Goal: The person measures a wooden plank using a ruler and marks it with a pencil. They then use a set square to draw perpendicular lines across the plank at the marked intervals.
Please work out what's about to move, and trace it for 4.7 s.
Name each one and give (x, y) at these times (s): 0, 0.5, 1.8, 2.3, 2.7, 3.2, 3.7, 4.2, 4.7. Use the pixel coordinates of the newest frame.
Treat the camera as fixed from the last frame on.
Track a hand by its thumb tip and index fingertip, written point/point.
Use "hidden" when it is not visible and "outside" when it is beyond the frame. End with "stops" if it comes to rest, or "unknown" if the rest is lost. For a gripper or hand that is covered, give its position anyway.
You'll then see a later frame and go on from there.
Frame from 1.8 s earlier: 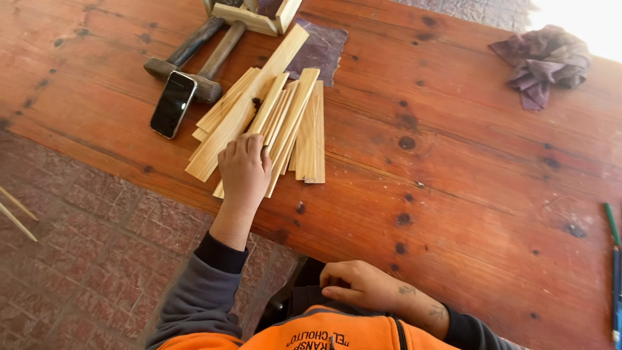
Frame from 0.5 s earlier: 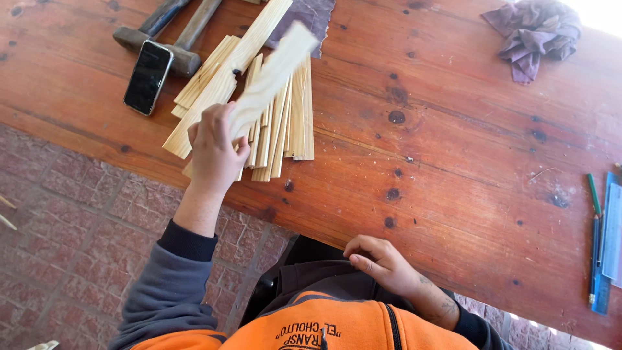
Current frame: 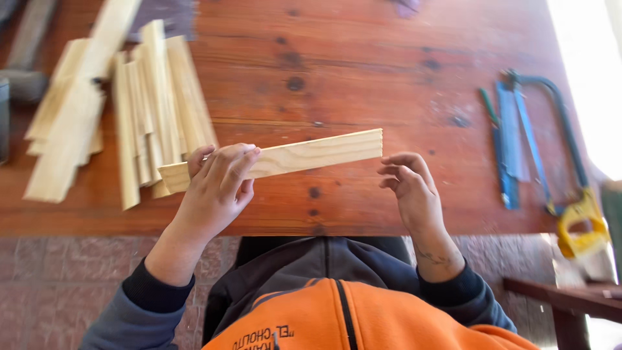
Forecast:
light wooden plank: (274, 160) (373, 168) (373, 170) (384, 167) stops
short clear plastic ruler: (510, 134) (510, 134) (510, 134) (508, 127) (524, 129) (414, 164) (376, 175) (366, 184) (357, 173)
left hand: (244, 176)/(260, 150) (351, 175)/(379, 150) (341, 180)/(343, 160) (406, 188)/(416, 175) (388, 186)/(399, 176) (381, 178)/(390, 161) (354, 168)/(360, 170) (296, 183)/(292, 171) (304, 182)/(310, 147)
right hand: (403, 169)/(394, 159) (464, 184)/(473, 166) (513, 179)/(510, 175) (518, 168)/(521, 168) (514, 166)/(533, 160) (468, 156)/(467, 158) (367, 171)/(375, 139) (371, 180)/(363, 167) (359, 171)/(354, 166)

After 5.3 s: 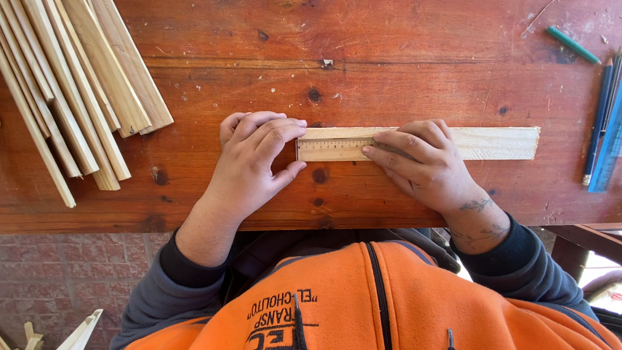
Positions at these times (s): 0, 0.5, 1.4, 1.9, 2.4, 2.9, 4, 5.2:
short clear plastic ruler: (371, 149) (369, 147) (370, 147) (374, 148) (382, 150) (386, 151) (387, 150) (399, 152)
left hand: (299, 161)/(305, 133) (297, 161)/(293, 145) (296, 158)/(299, 143) (319, 176)/(316, 152) (364, 194)/(376, 157) (366, 190)/(379, 158) (345, 159)/(355, 151) (387, 201)/(378, 155)
right hand: (379, 155)/(368, 153) (380, 155)/(367, 154) (373, 156)/(367, 154) (375, 156)/(368, 155) (397, 157)/(402, 143) (440, 156)/(450, 139) (441, 154)/(449, 139) (613, 121)/outside

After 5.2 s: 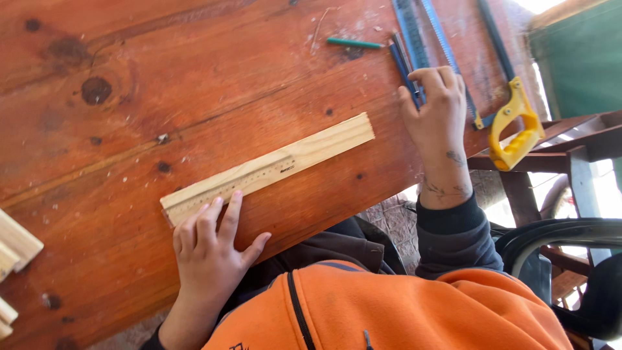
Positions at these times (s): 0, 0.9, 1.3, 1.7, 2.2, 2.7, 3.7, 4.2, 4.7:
blue pencil with eraser: (406, 80) (364, 111) (216, 167) (248, 163) (243, 183) (251, 185) (252, 183) (262, 154) (255, 158)
left hand: (269, 229)/(236, 196) (272, 244)/(236, 201) (259, 237)/(235, 198) (248, 233)/(234, 202) (239, 230)/(234, 196) (243, 230)/(234, 196) (242, 232)/(233, 198) (238, 233)/(233, 197) (243, 235)/(235, 200)
right hand: (405, 89)/(411, 81) (339, 123)/(344, 85) (180, 176)/(164, 168) (207, 192)/(200, 193) (229, 194)/(219, 181) (240, 187)/(228, 185) (239, 195)/(227, 185) (229, 155)/(225, 157) (209, 189)/(204, 189)

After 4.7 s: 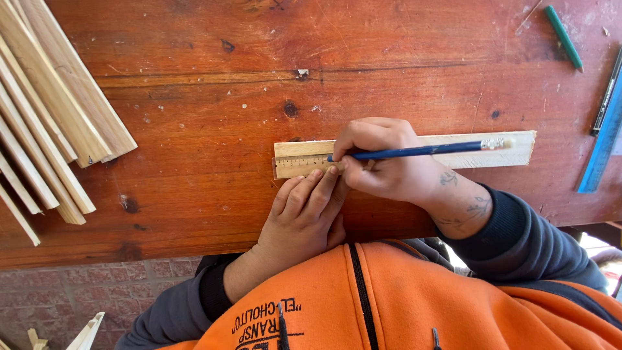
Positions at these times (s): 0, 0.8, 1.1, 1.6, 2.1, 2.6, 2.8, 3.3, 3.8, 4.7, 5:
blue pencil with eraser: (418, 151) (405, 159) (404, 156) (403, 155) (403, 155) (403, 155) (403, 155) (404, 156) (404, 155) (476, 141) (478, 134)
right hand: (340, 160)/(335, 158) (334, 156)/(330, 154) (336, 152)/(331, 154) (337, 154)/(331, 154) (335, 154)/(330, 155) (336, 152)/(331, 154) (335, 152)/(330, 154) (335, 152)/(329, 154) (335, 153)/(329, 155) (401, 141)/(391, 143) (400, 141)/(392, 143)

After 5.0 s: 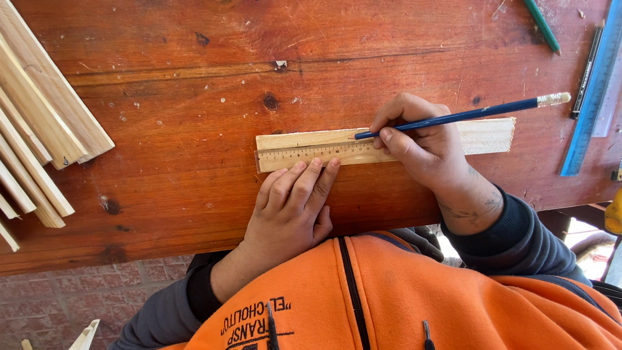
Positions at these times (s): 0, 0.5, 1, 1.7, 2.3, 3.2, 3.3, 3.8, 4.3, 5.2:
blue pencil with eraser: (457, 117) (443, 162) (442, 162) (414, 142) (417, 157) (429, 168) (429, 169) (430, 166) (410, 148) (387, 136)
left hand: (325, 207)/(338, 165) (327, 203)/(338, 165) (326, 207)/(340, 166) (324, 207)/(339, 165) (324, 206)/(339, 166) (315, 171)/(332, 163) (319, 176)/(327, 169) (322, 173)/(328, 166) (321, 179)/(327, 166) (317, 191)/(327, 166)
right hand: (381, 128)/(373, 131) (407, 160)/(418, 146) (410, 155)/(417, 150) (351, 145)/(346, 133) (371, 141)/(348, 136) (395, 162)/(398, 158) (396, 158)/(396, 160) (396, 158)/(395, 156) (359, 146)/(342, 121) (330, 139)/(328, 141)

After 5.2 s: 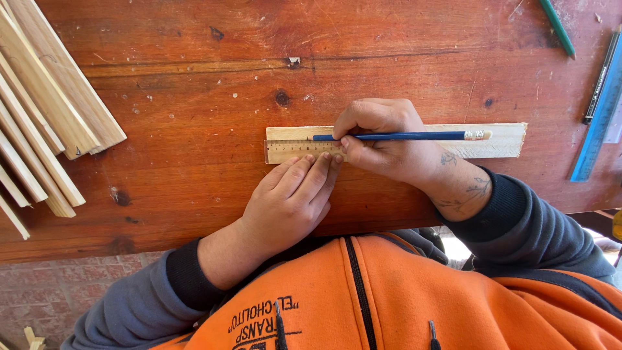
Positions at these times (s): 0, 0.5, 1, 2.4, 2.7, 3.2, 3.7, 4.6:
blue pencil with eraser: (398, 136) (401, 135) (401, 133) (452, 146) (461, 130) (453, 136) stops
left hand: (325, 189)/(336, 164) (326, 190)/(338, 163) (327, 191)/(338, 163) (325, 190)/(343, 160) (325, 188)/(343, 161) (328, 168)/(339, 160) stops
right hand: (340, 137)/(338, 139) (343, 133)/(337, 133) (343, 130)/(338, 130) (373, 138)/(369, 138) (383, 134)/(376, 133) (375, 135)/(370, 133) (375, 138)/(370, 139) (377, 133)/(370, 132)

